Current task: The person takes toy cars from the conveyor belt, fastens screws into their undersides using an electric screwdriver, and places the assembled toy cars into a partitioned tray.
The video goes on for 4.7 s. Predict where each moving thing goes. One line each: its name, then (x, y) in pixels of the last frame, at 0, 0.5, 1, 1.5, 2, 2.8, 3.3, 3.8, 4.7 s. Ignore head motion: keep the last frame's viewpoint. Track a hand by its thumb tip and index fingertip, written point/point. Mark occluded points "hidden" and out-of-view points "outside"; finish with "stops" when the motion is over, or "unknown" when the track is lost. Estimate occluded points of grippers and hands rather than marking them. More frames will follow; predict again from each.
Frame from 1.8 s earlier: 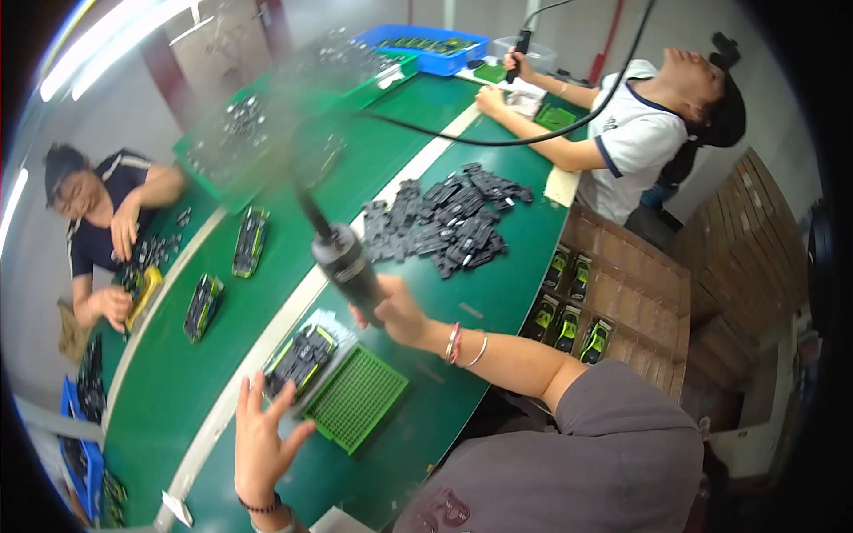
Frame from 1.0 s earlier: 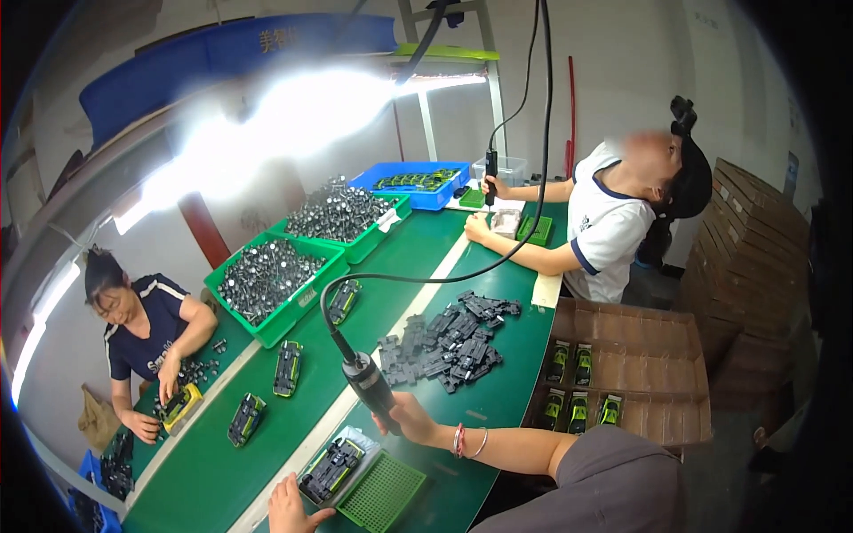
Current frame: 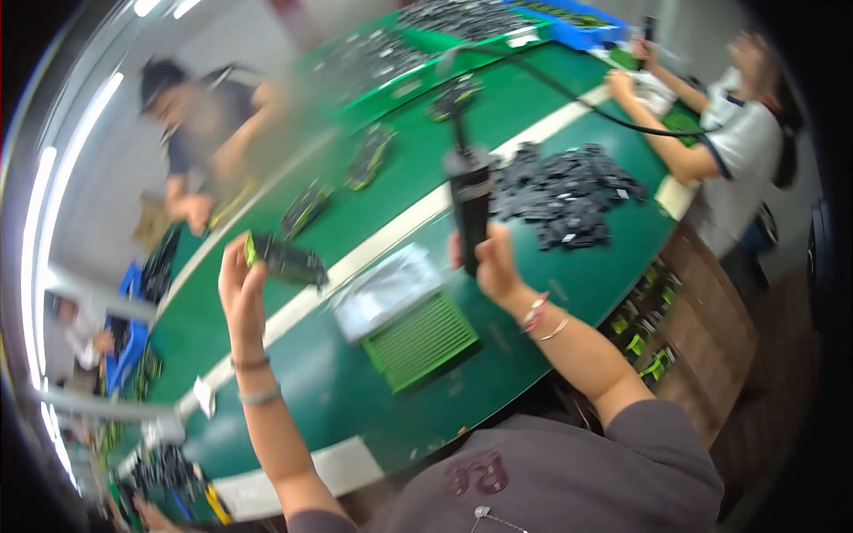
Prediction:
black electric screwdriver: (471, 207) (474, 209) (479, 206) (478, 203) (483, 203) (476, 213) (477, 206) (492, 208) (449, 233)
lime-green and black toy car: (285, 260) (273, 290) (384, 205) (196, 367) (230, 423) (217, 448) stops
lime-green and black toy car: (307, 209) (307, 209) (307, 209) (307, 209) (307, 209) (307, 209) (322, 214) (366, 300) (364, 301)
left hand: (260, 265)/(253, 235) (283, 275)/(272, 255) (386, 205)/(386, 189) (202, 370)/(186, 360) (238, 426)/(221, 415) (307, 246)/(289, 222) (323, 235)/(312, 214) (368, 322)/(371, 289) (373, 320)/(373, 289)
right hand: (485, 242)/(457, 242) (492, 240)/(452, 241) (500, 238)/(459, 236) (496, 235)/(461, 225) (505, 228)/(464, 223) (495, 250)/(455, 245) (492, 238)/(452, 240) (520, 249)/(463, 236) (477, 278)/(414, 269)

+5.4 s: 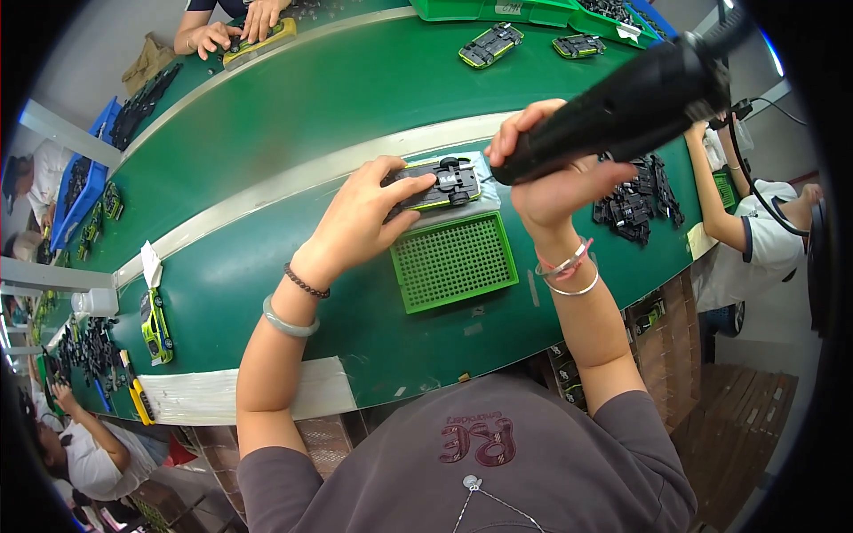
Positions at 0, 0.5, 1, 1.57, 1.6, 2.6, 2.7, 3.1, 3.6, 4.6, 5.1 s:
black electric screwdriver: (610, 116) (552, 87) (529, 78) (584, 167) (584, 168) (579, 151) (602, 144) (419, 68) (366, 75) (612, 180) (607, 189)
lime-green and black toy car: (432, 185) (431, 187) (430, 189) (430, 185) (430, 186) (418, 189) (418, 189) (416, 190) (421, 188) (311, 138) (292, 137)
left hand: (411, 214)/(431, 180) (411, 215)/(432, 180) (411, 217)/(434, 181) (411, 215)/(431, 180) (411, 216)/(431, 180) (384, 226)/(383, 156) (378, 227)/(374, 163) (385, 225)/(385, 167) (382, 228)/(378, 171) (282, 151)/(279, 101) (313, 126)/(304, 94)
right hand: (644, 188)/(518, 126) (585, 146)/(484, 121) (553, 106)/(470, 127) (614, 226)/(511, 180) (612, 226)/(510, 180) (611, 216)/(508, 171) (642, 217)/(518, 154) (458, 134)/(359, 135) (376, 127)/(346, 155) (599, 214)/(553, 176) (616, 242)/(558, 186)

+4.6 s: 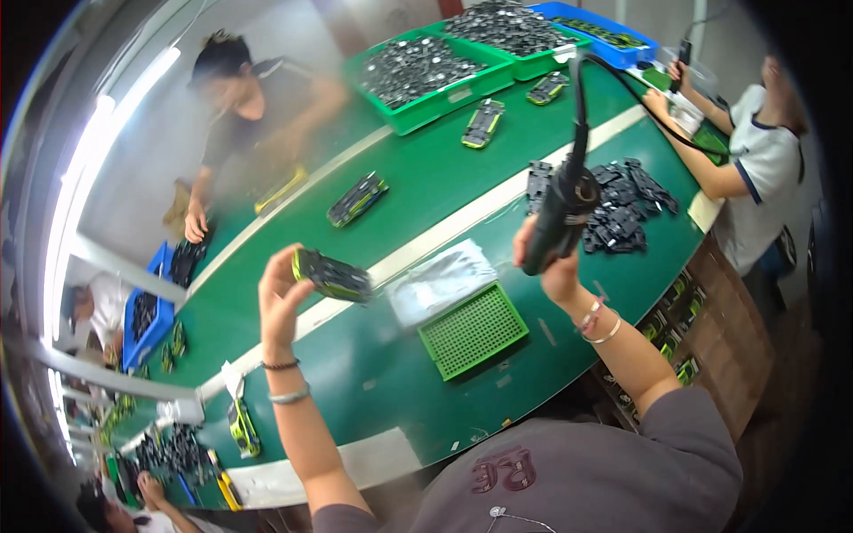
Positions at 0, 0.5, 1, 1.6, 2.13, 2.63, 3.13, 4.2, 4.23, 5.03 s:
black electric screwdriver: (561, 217) (567, 226) (566, 225) (567, 207) (570, 183) (575, 191) (577, 203) (579, 192) stops
lime-green and black toy car: (243, 426) (243, 426) (243, 426) (243, 426) (243, 426) (243, 426) (249, 433) (288, 464) (288, 465) (304, 446)
lime-green and black toy car: (332, 276) (324, 273) (430, 196) (219, 409) (309, 529) (307, 522) stops
left hand: (318, 286)/(305, 250) (338, 259)/(324, 235) (429, 211)/(431, 188) (236, 414)/(218, 394) (295, 514)/(300, 515) (246, 517)/(241, 520) (259, 436)/(236, 429) (276, 468)/(279, 440) (282, 470)/(277, 440) (300, 434)/(282, 430)
right hand: (555, 253)/(519, 237) (582, 266)/(531, 241) (585, 266)/(532, 243) (584, 241)/(535, 225) (586, 220)/(534, 209) (590, 220)/(541, 216) (586, 240)/(540, 226) (590, 223)/(543, 217) stops

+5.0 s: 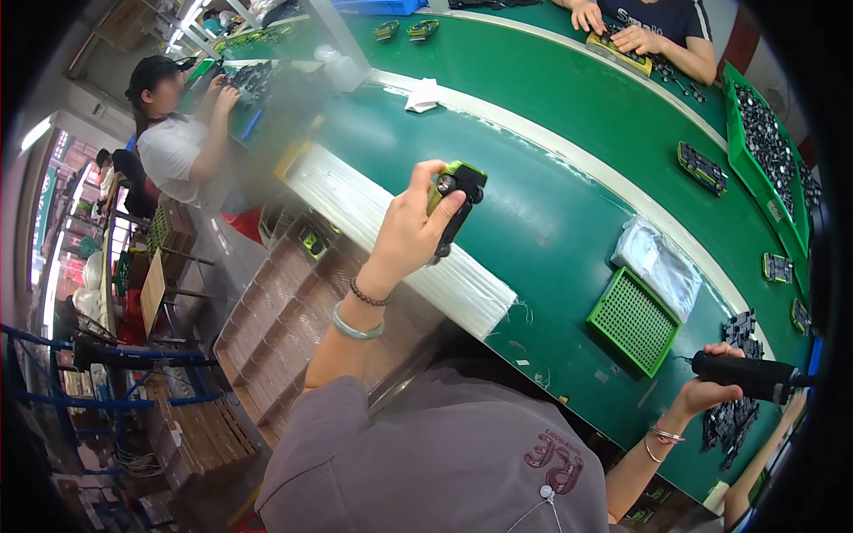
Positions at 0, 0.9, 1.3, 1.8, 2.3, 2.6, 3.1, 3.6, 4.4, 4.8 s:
black electric screwdriver: (744, 374) (708, 327) (710, 341) (710, 341) (710, 341) (710, 341) (710, 341) (710, 341) (716, 325) (714, 323)
lime-green and black toy car: (452, 207) (591, 301) (592, 328) (603, 333) (605, 139) (599, 121) (716, 216) (523, 81) (422, 109) (417, 135)
left hand: (459, 193)/(445, 171) (599, 302)/(620, 271) (612, 332)/(629, 308) (616, 337)/(630, 310) (573, 151)/(607, 126) (582, 125)/(599, 109) (713, 217)/(720, 208) (495, 93)/(506, 73) (402, 127)/(399, 103) (601, 155)/(607, 128)
right hand: (737, 400)/(728, 349) (689, 339)/(709, 322) (632, 326)/(638, 308) (634, 333)/(655, 305) (711, 354)/(723, 346) (710, 388)/(717, 383) (722, 372)/(727, 368) (720, 398)/(722, 392) (693, 357)/(717, 345) (687, 346)/(720, 333)

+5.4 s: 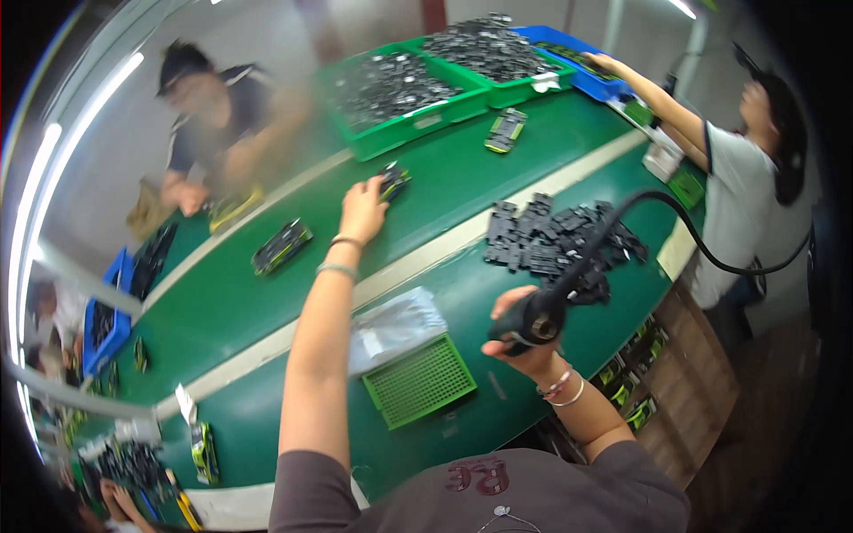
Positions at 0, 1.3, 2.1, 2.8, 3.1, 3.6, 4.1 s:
black electric screwdriver: (530, 324) (525, 282) (498, 304) (470, 304) (456, 302) (432, 263) (410, 255)
lime-green and black toy car: (391, 184) (396, 317) stops
left hand: (383, 206)/(380, 180) (404, 341)/(410, 315) (392, 335)/(410, 313) (396, 337)/(408, 313) unknown
right hand: (477, 351)/(514, 297) (525, 316)/(504, 275) (557, 334)/(475, 291) (522, 338)/(457, 303) (495, 344)/(445, 306) (509, 276)/(422, 249) (461, 270)/(408, 257)

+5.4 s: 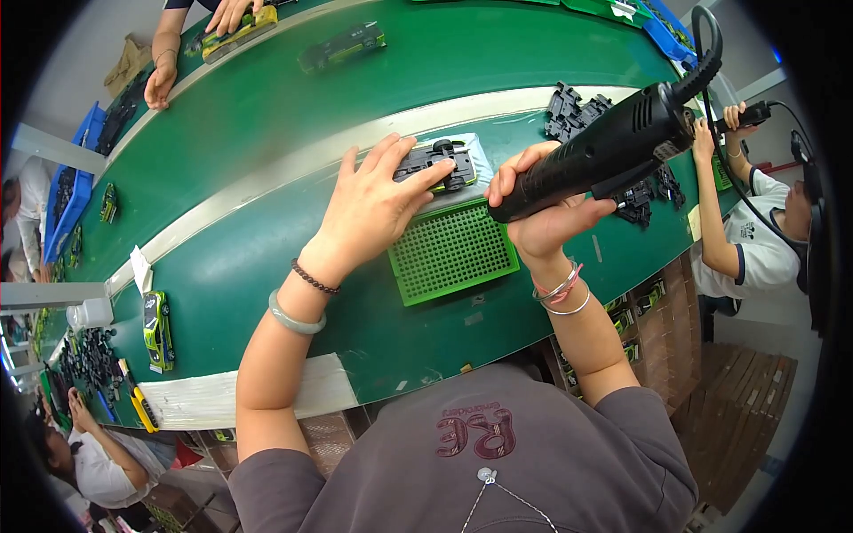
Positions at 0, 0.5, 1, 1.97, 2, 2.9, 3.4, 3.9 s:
black electric screwdriver: (593, 155) (575, 146) (495, 34) (359, 57) (360, 54) (612, 149) stops
lime-green and black toy car: (431, 168) (430, 168) (399, 177) (413, 176) (414, 174) (282, 107) (423, 83) (297, 117)
left hand: (425, 194)/(449, 164) (425, 198)/(448, 163) (371, 214)/(366, 153) (374, 215)/(363, 166) (375, 214)/(364, 165) (293, 127)/(282, 103) (463, 58)/(456, 44) (286, 140)/(294, 106)
right hand: (625, 217)/(518, 164) (598, 216)/(505, 163) (578, 113)/(387, 81) (383, 96)/(336, 134) (385, 98)/(337, 134) (633, 193)/(565, 154) (621, 198)/(551, 159) (622, 194)/(556, 152)

